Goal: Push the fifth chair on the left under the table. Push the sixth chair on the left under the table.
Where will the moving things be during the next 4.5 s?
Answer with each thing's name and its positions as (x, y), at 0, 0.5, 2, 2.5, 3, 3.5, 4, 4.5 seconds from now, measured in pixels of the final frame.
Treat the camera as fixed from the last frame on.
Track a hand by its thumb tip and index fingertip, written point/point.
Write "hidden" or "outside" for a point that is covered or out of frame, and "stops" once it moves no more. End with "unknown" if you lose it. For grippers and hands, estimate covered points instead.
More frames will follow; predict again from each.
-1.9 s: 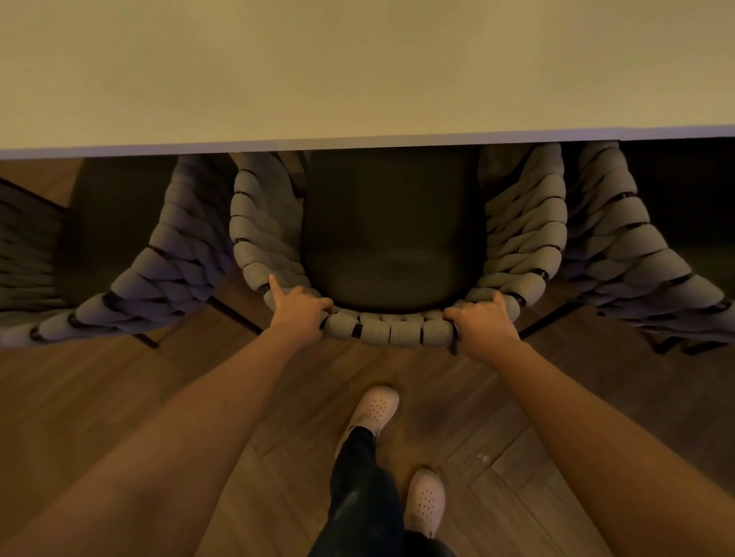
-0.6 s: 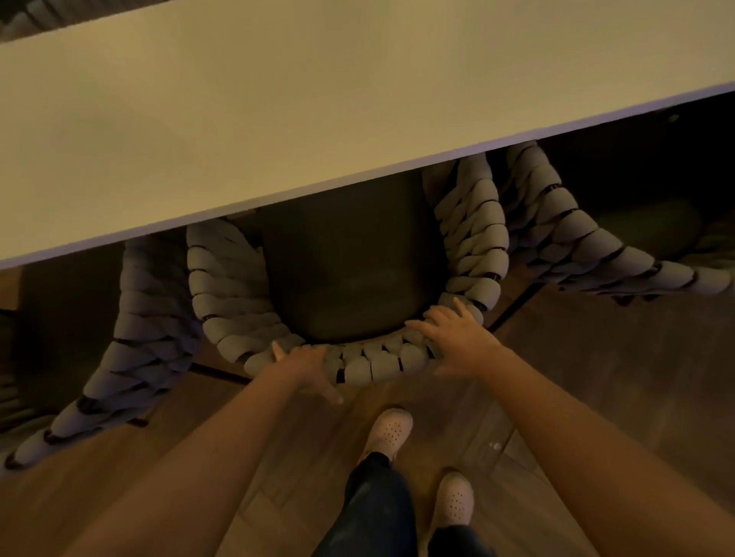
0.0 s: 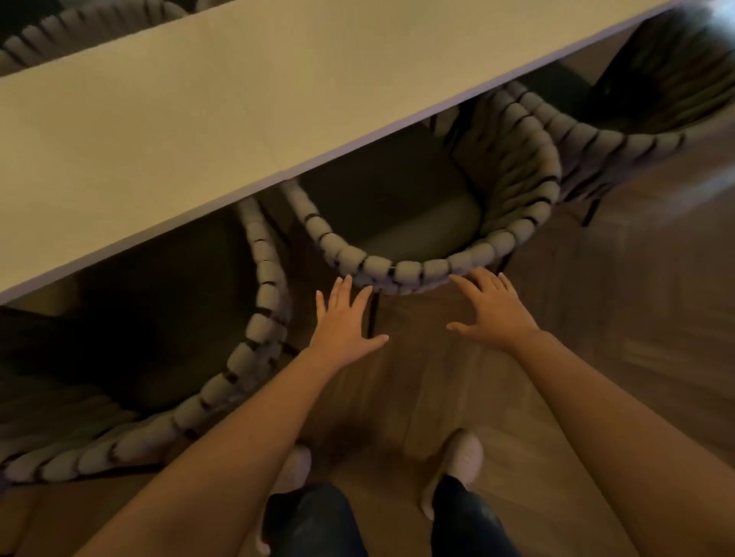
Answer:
woven chair with green seat: (614, 98) (614, 98) (632, 113) (644, 114) (633, 103) (620, 107) (609, 117) (595, 121)
left hand: (388, 333)/(368, 282) (588, 264)/(568, 219) (694, 164)/(679, 162) (733, 159)/(718, 160) (715, 123)/(699, 124) (706, 122)/(695, 122) (706, 133)/(691, 136) (694, 134)/(681, 134)
right hand: (446, 321)/(453, 271) (640, 256)/(645, 207) outside outside outside outside outside outside

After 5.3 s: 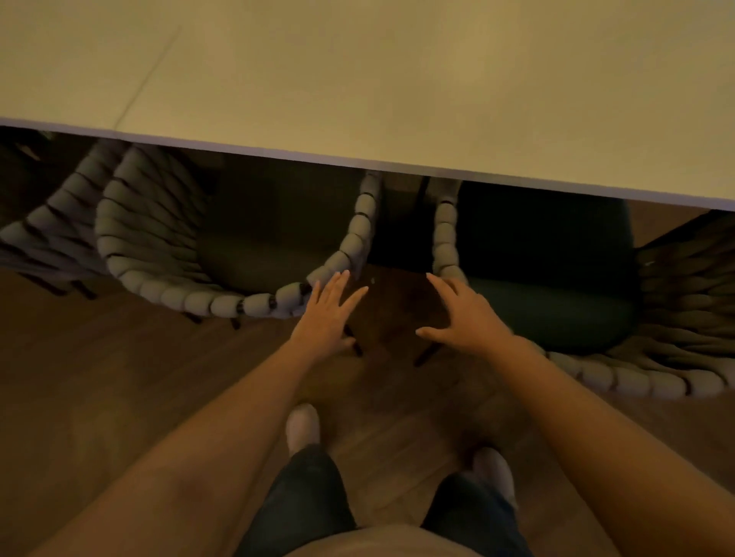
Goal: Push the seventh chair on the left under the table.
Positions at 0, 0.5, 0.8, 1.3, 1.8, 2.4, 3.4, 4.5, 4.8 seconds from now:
woven chair with olive seat: (264, 230) (269, 237) (270, 240) (274, 244) (285, 256) (296, 248) (296, 244) (289, 241) (289, 241)
left hand: (354, 337)/(364, 282) (184, 334)/(187, 287) (165, 305)/(183, 277) (150, 300)/(170, 291) (151, 332)/(174, 321) (175, 293)/(196, 287) (178, 293)/(198, 287) (255, 300)/(277, 266) (394, 347)/(422, 303)
right hand: (417, 330)/(429, 271) (270, 319)/(263, 271) (262, 317)/(265, 288) (269, 314)/(267, 304) (284, 349)/(280, 337) (296, 311)/(293, 296) (294, 312)/(292, 302) (300, 323)/(327, 276) (462, 376)/(503, 335)

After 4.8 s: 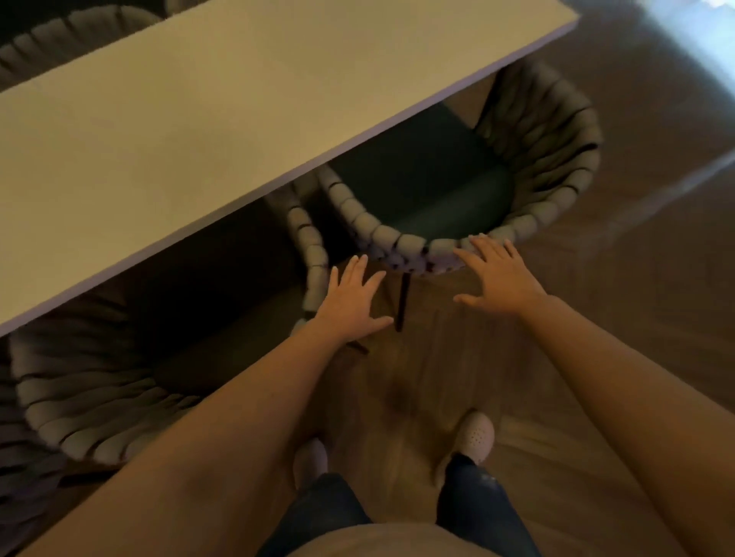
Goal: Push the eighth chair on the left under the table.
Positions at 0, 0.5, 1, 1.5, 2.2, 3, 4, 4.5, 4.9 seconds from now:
left hand: (392, 316)/(383, 268) (583, 207)/(559, 174) (607, 90)/(572, 71) (612, 8)/(571, 15) outside outside outside outside outside
right hand: (454, 293)/(455, 243) (638, 197)/(635, 152) (643, 72)/(625, 40) outside outside outside outside outside outside

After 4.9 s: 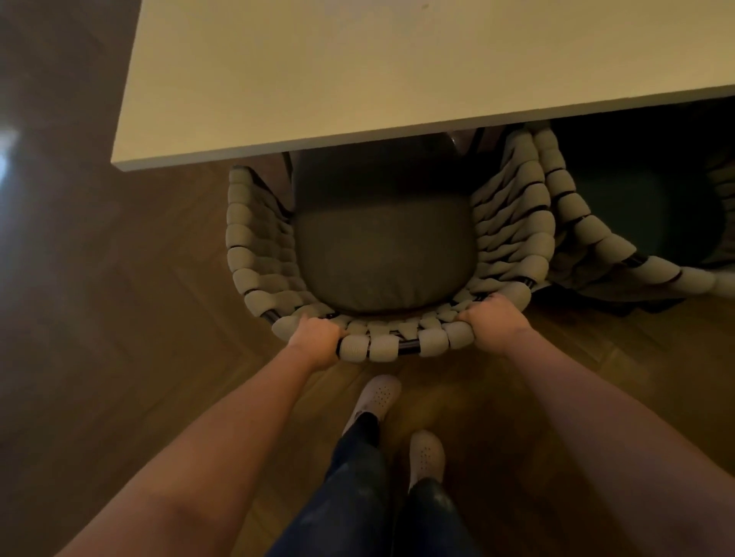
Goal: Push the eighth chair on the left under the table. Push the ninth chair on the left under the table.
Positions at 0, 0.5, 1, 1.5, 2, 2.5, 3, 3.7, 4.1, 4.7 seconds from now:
woven chair with gray-brown seat: (387, 235) (378, 269) (346, 243) (329, 233) (322, 237) stops
left hand: (333, 344)/(341, 343) (326, 403)/(341, 393) (278, 356)/(289, 355) (259, 330)/(271, 328) (249, 334)/(262, 334) (250, 324)/(262, 322) (258, 331)/(271, 327) (488, 324)/(499, 261) (665, 331)/(676, 268) (708, 297)/(697, 274)
right hand: (469, 332)/(455, 323) (468, 377)/(452, 369) (417, 339)/(403, 332) (391, 318)/(376, 309) (380, 320)/(370, 311) (374, 312)/(364, 305) (387, 322)/(374, 309) (577, 324)/(587, 258) outside outside

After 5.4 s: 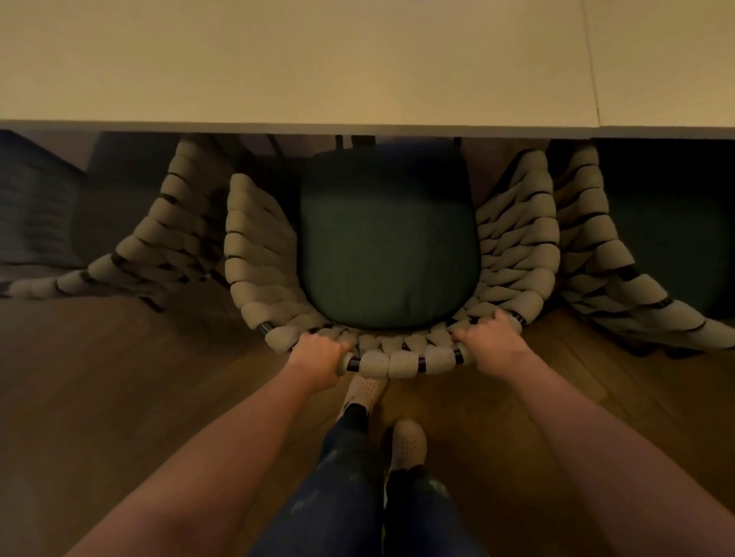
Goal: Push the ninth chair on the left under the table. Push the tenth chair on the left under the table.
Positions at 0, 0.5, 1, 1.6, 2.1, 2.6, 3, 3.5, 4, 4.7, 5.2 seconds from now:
woven chair with green seat: (390, 241) (383, 235) (376, 227) (371, 228) (376, 225) stops
left hand: (338, 362)/(349, 347) (314, 330)/(328, 319) (298, 305)/(314, 295) (300, 322)/(317, 296) (501, 321)/(537, 268) outside outside outside outside outside outside
right hand: (474, 355)/(454, 337) (446, 339)/(431, 324) (426, 319)/(413, 304) (412, 327)/(402, 294) (533, 323)/(567, 272) outside outside outside outside outside outside

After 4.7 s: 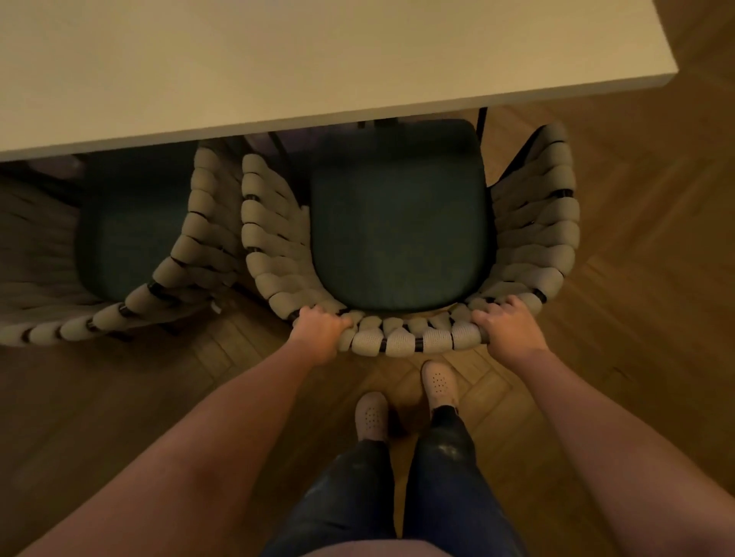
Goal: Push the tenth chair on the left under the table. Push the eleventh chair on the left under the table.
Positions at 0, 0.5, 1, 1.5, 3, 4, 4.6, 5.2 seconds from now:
woven chair with green seat: (126, 235) (126, 235) (126, 235) (126, 235) (145, 236) (159, 249) (167, 237) (170, 234)
woven chair with green seat: (402, 224) (443, 207) (451, 194) (452, 196) (334, 208) stops
left hand: (334, 342)/(347, 321) (385, 314)/(396, 293) (401, 290)/(410, 271) (396, 292)/(405, 270) (32, 340)/(54, 311) (53, 367)/(81, 350) (60, 337)/(87, 318) (69, 331)/(95, 312)
right hand: (489, 331)/(476, 322) (544, 302)/(525, 298) (548, 268)/(527, 261) (541, 273)/(526, 266) (145, 311)/(126, 286) (156, 348)/(149, 343) (160, 321)/(153, 312) (168, 316)/(165, 303)

